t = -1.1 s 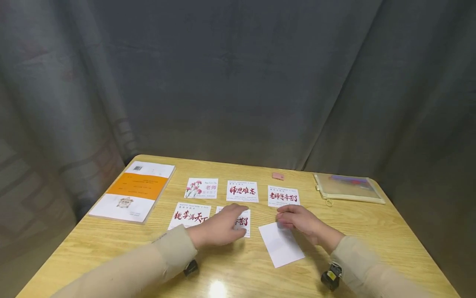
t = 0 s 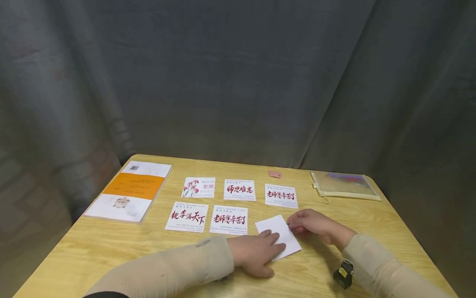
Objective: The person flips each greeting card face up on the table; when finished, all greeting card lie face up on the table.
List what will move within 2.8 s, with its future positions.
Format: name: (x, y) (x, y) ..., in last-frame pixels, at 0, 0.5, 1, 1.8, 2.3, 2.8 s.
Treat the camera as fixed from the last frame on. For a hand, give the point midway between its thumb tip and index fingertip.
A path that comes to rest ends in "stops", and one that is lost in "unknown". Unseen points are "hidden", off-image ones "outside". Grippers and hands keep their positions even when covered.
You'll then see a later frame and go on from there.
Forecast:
white greeting card with pink blossom branch: (278, 237) (282, 228) (288, 215) (280, 198) (274, 226) (278, 214)
left hand: (282, 264) (286, 247) (275, 226) (267, 213) (269, 208) (262, 215)
right hand: (293, 227) (295, 220) (302, 210) (298, 209) (294, 227) (300, 212)

